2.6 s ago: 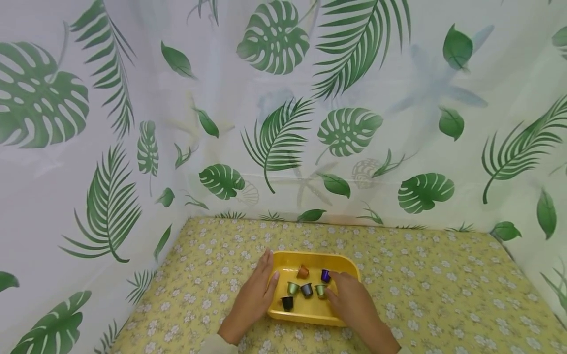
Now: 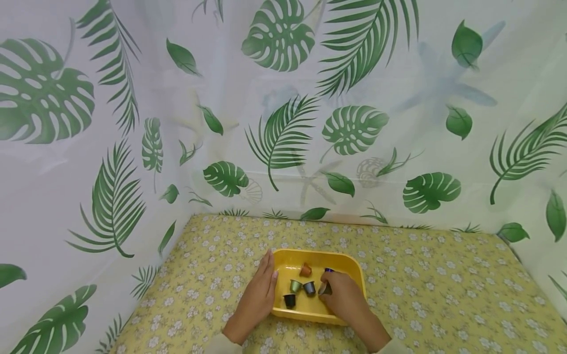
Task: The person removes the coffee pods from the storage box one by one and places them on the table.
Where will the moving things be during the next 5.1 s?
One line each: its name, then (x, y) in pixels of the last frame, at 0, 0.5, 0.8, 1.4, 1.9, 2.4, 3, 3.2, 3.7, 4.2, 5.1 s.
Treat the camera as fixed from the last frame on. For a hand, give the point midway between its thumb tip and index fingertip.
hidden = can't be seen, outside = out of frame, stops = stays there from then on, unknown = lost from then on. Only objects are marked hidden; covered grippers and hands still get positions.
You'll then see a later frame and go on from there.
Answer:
light green coffee pod: (323, 288) (330, 286) (334, 284) (342, 281) (351, 275) (360, 270) (369, 267) (372, 268) (375, 269) (374, 273) (372, 282)
right hand: (325, 281) (330, 281) (334, 277) (343, 272) (352, 266) (361, 260) (369, 258) (371, 257) (373, 258) (373, 261) (370, 272)

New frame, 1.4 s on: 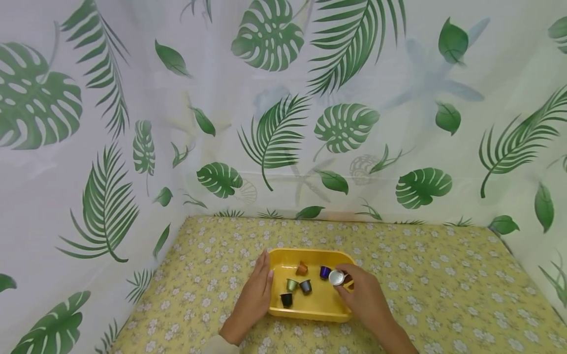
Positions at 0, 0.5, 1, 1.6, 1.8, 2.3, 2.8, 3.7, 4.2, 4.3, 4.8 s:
light green coffee pod: (338, 278) (346, 272) (354, 267) (364, 263) (367, 264) (370, 266) (369, 269) (367, 278) stops
right hand: (338, 270) (347, 264) (355, 257) (364, 255) (366, 254) (368, 255) (368, 258) (365, 269) stops

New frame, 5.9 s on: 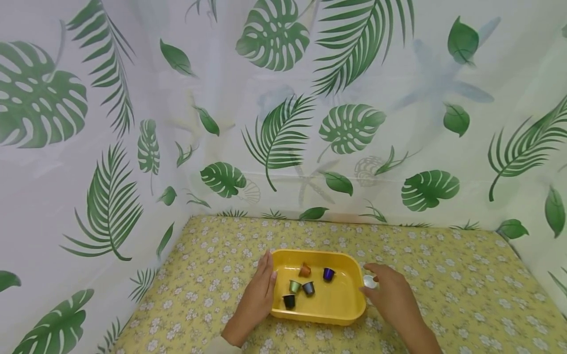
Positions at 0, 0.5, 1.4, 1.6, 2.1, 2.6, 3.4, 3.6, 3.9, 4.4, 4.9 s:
right hand: (364, 270) (352, 267) (339, 266) (337, 265) (333, 262) (330, 262) (325, 264) (325, 265) (326, 270) (330, 269) (331, 273)

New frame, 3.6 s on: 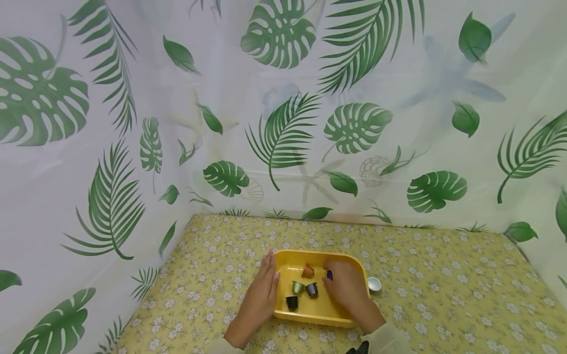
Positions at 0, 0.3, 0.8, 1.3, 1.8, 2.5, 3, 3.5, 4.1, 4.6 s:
purple coffee pod: (330, 275) (329, 277) (330, 280) (331, 282) (332, 281) (338, 278) (343, 276) (346, 276) (350, 275) (358, 274)
right hand: (328, 266) (329, 271) (334, 270) (334, 274) (331, 274) (337, 269) (343, 270) (346, 270) (350, 269) (358, 269)

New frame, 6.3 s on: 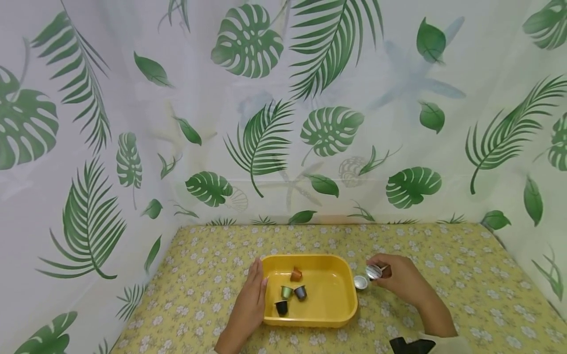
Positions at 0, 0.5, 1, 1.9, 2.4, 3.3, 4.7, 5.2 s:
purple coffee pod: (374, 272) (377, 275) (378, 279) (379, 283) stops
right hand: (371, 265) (373, 268) (376, 273) (377, 277) (376, 278) (376, 278) (359, 250) (337, 257)

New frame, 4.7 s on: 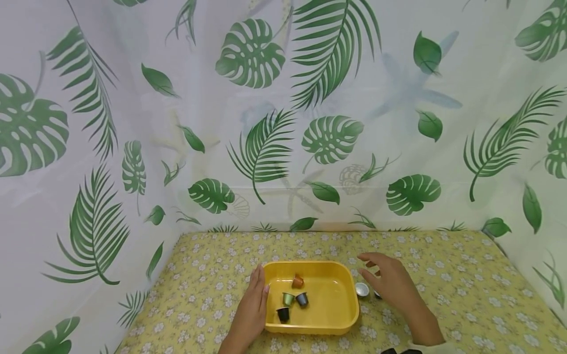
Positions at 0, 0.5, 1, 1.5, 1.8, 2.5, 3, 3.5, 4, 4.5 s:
right hand: (360, 255) (338, 263) (325, 271) (316, 281) (309, 285) (305, 288) (304, 294) (305, 295) stops

